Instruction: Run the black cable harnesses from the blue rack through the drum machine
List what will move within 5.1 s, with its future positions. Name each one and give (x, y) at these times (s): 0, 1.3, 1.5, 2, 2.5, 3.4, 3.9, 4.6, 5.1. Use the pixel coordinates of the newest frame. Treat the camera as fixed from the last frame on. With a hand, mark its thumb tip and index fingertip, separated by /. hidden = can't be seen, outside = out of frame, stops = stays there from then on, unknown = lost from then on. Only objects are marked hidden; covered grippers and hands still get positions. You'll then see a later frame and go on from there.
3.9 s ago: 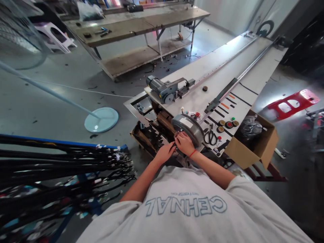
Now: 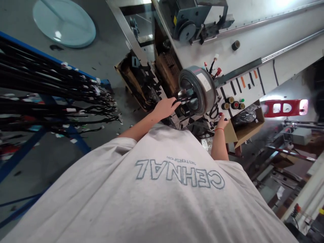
black cable harness: (180, 101) (173, 104) (173, 104) (173, 102) (169, 107) (175, 103) (168, 107) (165, 107) (174, 99)
left hand: (180, 103)/(175, 106) (169, 107)/(166, 110) (169, 107)/(166, 110) (169, 106)/(164, 108) (159, 113)/(157, 117) (169, 109)/(167, 112) (161, 118)/(159, 119) (151, 115)/(150, 118) unknown

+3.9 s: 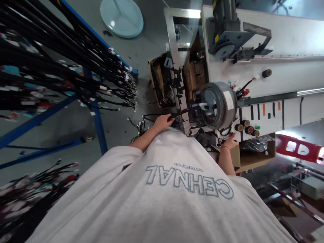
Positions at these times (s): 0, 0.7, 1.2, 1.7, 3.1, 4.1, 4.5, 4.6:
black cable harness: (183, 111) (181, 111) (193, 107) (193, 107) (196, 111) (200, 110) (204, 109) (208, 110)
black-handled scissors: (226, 130) (226, 130) (226, 130) (226, 130) (226, 130) (226, 130) (220, 127) (219, 126)
left hand: (173, 119)/(171, 120) (167, 114)/(165, 116) unknown
right hand: (236, 134)/(235, 139) (234, 134)/(235, 140) (234, 134)/(236, 140) (233, 134)/(235, 140) (232, 135)/(234, 140) (240, 105)/(239, 106) (234, 88)/(221, 95) (233, 107)/(223, 110)

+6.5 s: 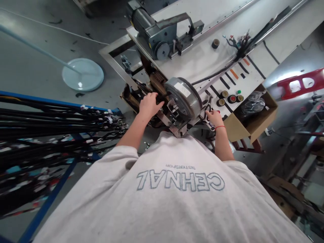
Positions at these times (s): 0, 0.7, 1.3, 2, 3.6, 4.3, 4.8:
black cable harness: (199, 82) (202, 88) (205, 87) (205, 90) (204, 85) stops
left hand: (164, 102)/(160, 96) (173, 108)/(177, 106) (183, 113)/(181, 120) (169, 121)/(168, 130) (170, 113)/(169, 115) (162, 120)/(160, 126) (163, 123)/(161, 127)
right hand: (205, 110)/(207, 114) (203, 105)/(199, 107) (235, 90)/(237, 91) (228, 95)/(235, 95) (168, 104)/(168, 92) (222, 110)/(224, 116) (222, 109)/(226, 115)

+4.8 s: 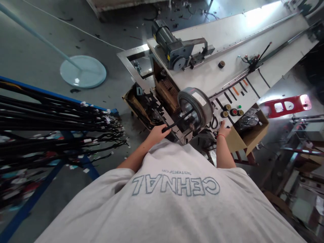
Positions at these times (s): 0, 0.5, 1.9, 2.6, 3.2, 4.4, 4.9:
left hand: (170, 129)/(167, 132) (177, 123)/(175, 125) unknown

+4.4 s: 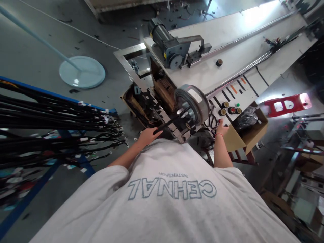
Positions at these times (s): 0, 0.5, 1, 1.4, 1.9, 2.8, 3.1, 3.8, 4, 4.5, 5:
left hand: (162, 131)/(159, 133) (162, 132)/(159, 134) (163, 121)/(162, 118) (168, 125)/(167, 136) (169, 130)/(166, 136) (172, 121)/(170, 129) (176, 116)/(174, 123) (167, 126)/(167, 131) (172, 123)/(170, 130) stops

